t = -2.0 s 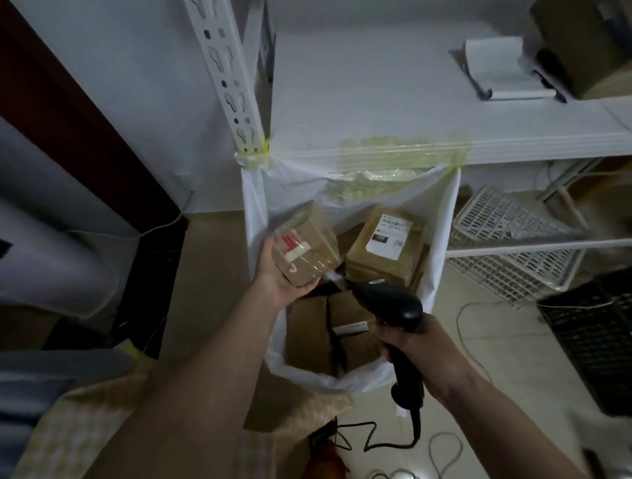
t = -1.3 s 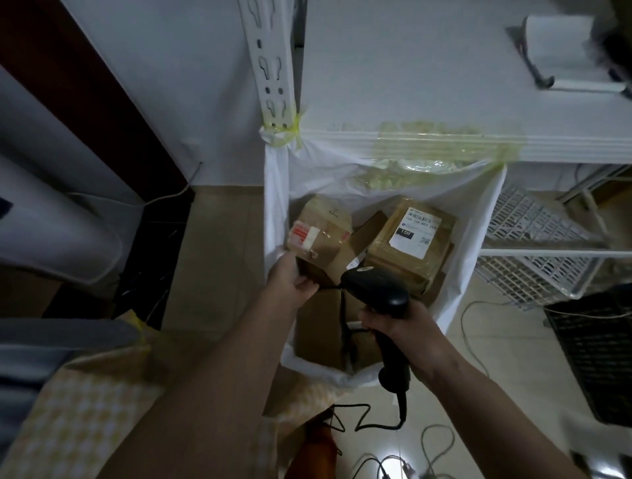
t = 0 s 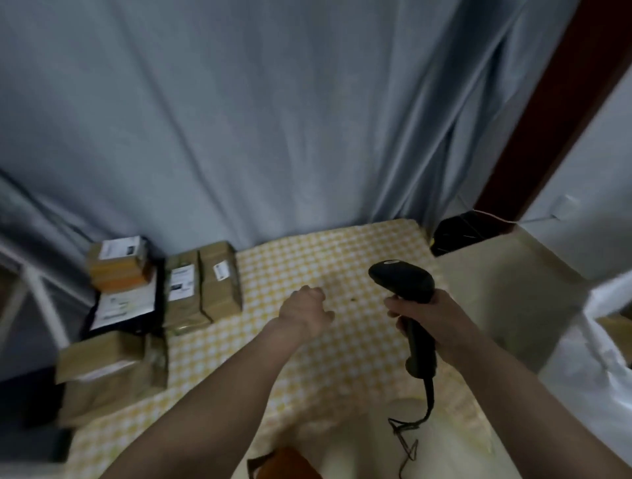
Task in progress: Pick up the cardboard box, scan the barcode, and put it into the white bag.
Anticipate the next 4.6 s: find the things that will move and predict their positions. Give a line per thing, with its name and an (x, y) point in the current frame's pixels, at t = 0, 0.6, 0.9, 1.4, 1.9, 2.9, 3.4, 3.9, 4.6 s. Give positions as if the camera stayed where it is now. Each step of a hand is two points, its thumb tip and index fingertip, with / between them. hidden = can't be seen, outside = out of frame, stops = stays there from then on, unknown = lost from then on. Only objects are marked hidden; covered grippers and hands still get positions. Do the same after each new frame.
black barcode scanner: (412, 299) (208, 281) (179, 289) (197, 297) (193, 297) (189, 269) (136, 218) (113, 194) (88, 198)
long cardboard box with green print: (184, 290) (184, 290) (184, 290) (184, 290) (183, 287) (194, 280) (149, 231) (128, 213) (118, 214)
left hand: (334, 310)/(321, 296) (157, 328)/(155, 318) (143, 339)/(136, 323) (175, 312)/(156, 318) (176, 310)/(166, 331) (177, 319)/(180, 311) (116, 248)/(132, 242) (111, 235)/(101, 221) (106, 242)/(76, 223)
right hand: (385, 304)/(388, 306) (185, 293)/(197, 292) (159, 302)/(170, 301) (183, 307)/(188, 306) (181, 305)/(185, 301) (174, 281)/(178, 273) (114, 240)/(124, 229) (91, 209)/(102, 212) (70, 211)/(75, 217)

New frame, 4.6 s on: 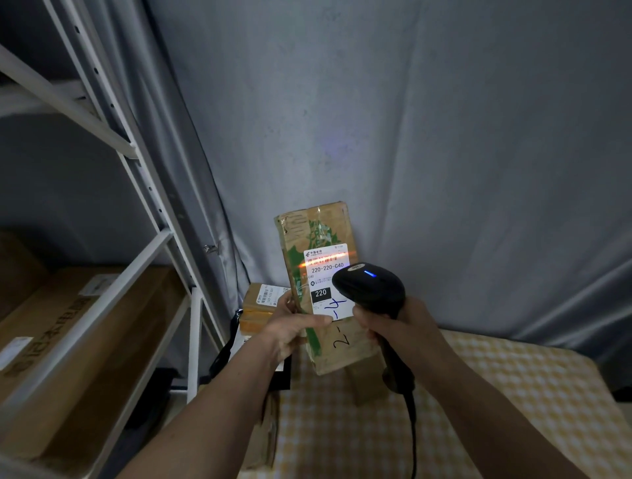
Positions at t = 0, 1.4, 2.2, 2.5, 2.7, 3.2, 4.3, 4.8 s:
black barcode scanner: (378, 303) (515, 440) hidden hidden hidden hidden hidden outside
long cardboard box with green print: (327, 287) (409, 352) outside hidden hidden hidden hidden hidden
left hand: (332, 326)/(307, 296) (407, 395)/(404, 366) outside outside outside unknown
right hand: (354, 310)/(361, 321) (474, 423)/(487, 420) outside unknown

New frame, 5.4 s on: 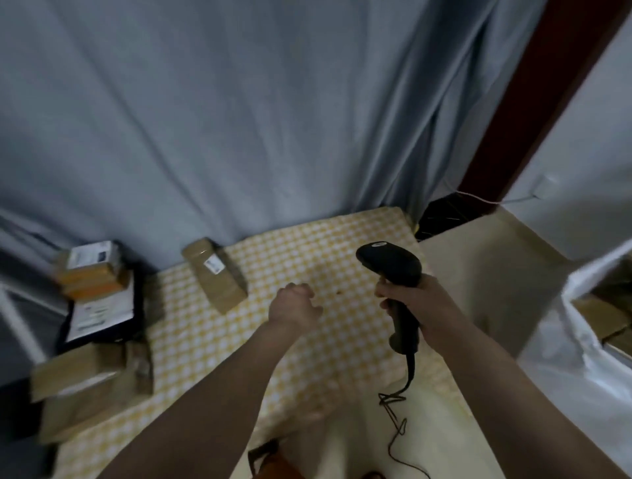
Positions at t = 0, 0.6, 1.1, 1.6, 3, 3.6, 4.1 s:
black barcode scanner: (397, 279) (215, 266) (216, 261) (220, 264) (99, 220) (45, 224) (59, 224)
long plain cardboard box: (214, 276) (214, 276) (214, 276) (208, 277) (118, 247) (89, 234) (99, 227)
left hand: (322, 303)/(313, 292) (169, 312)/(167, 306) (190, 300)/(179, 292) (209, 271)/(193, 284) (122, 247)/(120, 238) (90, 237)/(84, 229) (90, 237)/(90, 235)
right hand: (376, 288)/(376, 284) (198, 276)/(205, 275) (203, 267)/(210, 271) (208, 267)/(215, 269) (89, 232)/(81, 224) (30, 238)/(35, 246) (45, 241)/(42, 244)

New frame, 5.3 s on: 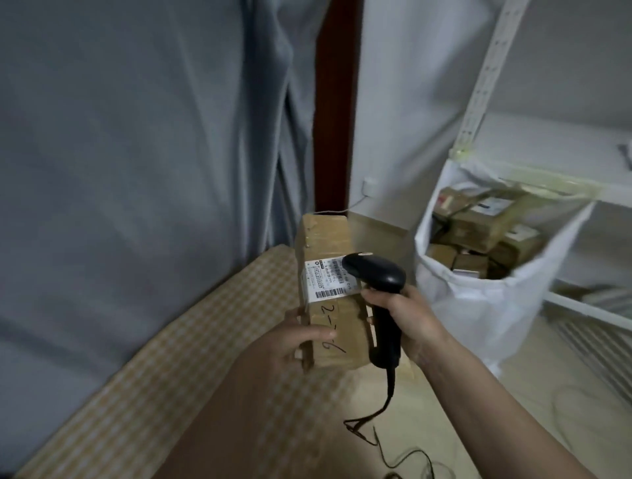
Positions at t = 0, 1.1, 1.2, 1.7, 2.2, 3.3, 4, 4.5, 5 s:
black barcode scanner: (381, 289) (602, 246) (596, 237) (572, 226) (558, 220) (506, 238) (265, 340) outside outside
long plain cardboard box: (332, 290) (570, 179) (567, 180) (562, 184) (556, 185) (564, 198) hidden hidden hidden
left hand: (339, 340)/(322, 312) (537, 200)/(523, 209) (540, 196)/(524, 207) (546, 206)/(529, 215) (517, 216)/(513, 214) (436, 245)/(428, 251) (197, 411)/(183, 404) outside outside
right hand: (358, 294)/(359, 287) (582, 241)/(580, 241) (576, 232)/(574, 234) (558, 220)/(559, 222) (544, 215)/(546, 215) (490, 240)/(487, 241) (246, 360)/(250, 357) outside outside

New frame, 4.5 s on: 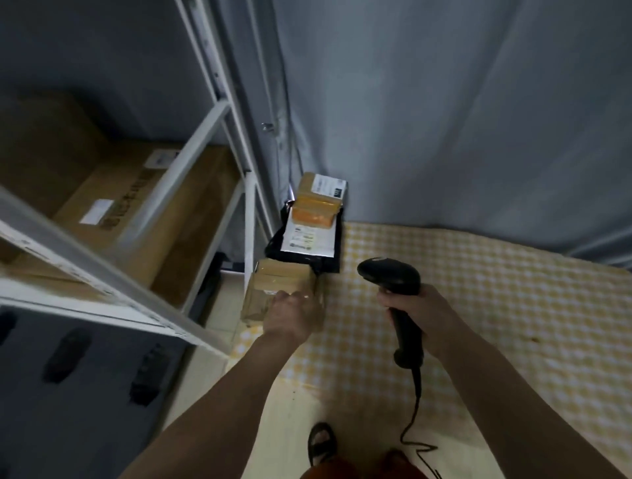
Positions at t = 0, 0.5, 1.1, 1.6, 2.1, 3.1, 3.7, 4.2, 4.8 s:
black barcode scanner: (397, 293) (327, 269) (316, 262) (321, 267) (328, 243) (336, 184) (355, 181) (417, 261) outside
small cardboard box with blue handwriting on label: (284, 278) (284, 278) (288, 283) (293, 290) (307, 259) (295, 187) (300, 179) (355, 227) (590, 379)
left hand: (311, 315)/(303, 301) (267, 311)/(252, 283) (270, 283)/(276, 252) (286, 300)/(281, 266) (292, 252)/(294, 253) (294, 215)/(285, 189) (295, 198)/(287, 182) (343, 242)/(340, 226) (601, 417)/(577, 375)
right hand: (376, 299)/(378, 302) (311, 279)/(313, 278) (301, 270)/(305, 265) (308, 273)/(310, 271) (312, 248)/(313, 241) (316, 191)/(319, 194) (331, 183)/(334, 183) (390, 259)/(393, 263) outside

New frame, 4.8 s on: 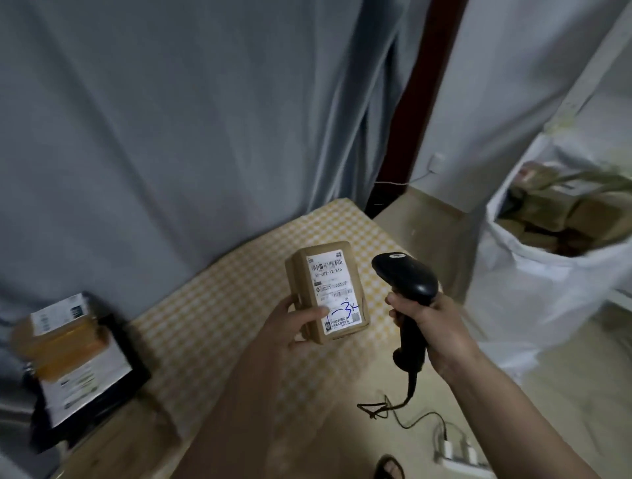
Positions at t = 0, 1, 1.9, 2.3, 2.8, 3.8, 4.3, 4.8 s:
black barcode scanner: (410, 295) outside (553, 211) (561, 206) (528, 211) (552, 235) (584, 240) (486, 198)
small cardboard box with blue handwriting on label: (328, 291) (523, 241) (513, 236) (524, 211) (524, 216) (533, 231) stops
large white bag: (548, 247) (548, 247) (548, 247) (563, 229) (565, 216) (579, 200) (598, 191) (584, 172)
left hand: (330, 314)/(319, 297) (543, 229)/(522, 238) (505, 215)/(477, 224) (497, 219)/(492, 228) (502, 224)/(502, 223) (534, 253)/(531, 252) (544, 249)/(541, 255) (440, 226)/(428, 229)
right hand: (385, 298)/(387, 297) (609, 250)/(610, 249) (538, 211)/(544, 208) (547, 204)/(556, 204) (522, 211)/(527, 214) (539, 238)/(540, 235) (573, 242)/(573, 239) (479, 206)/(484, 205)

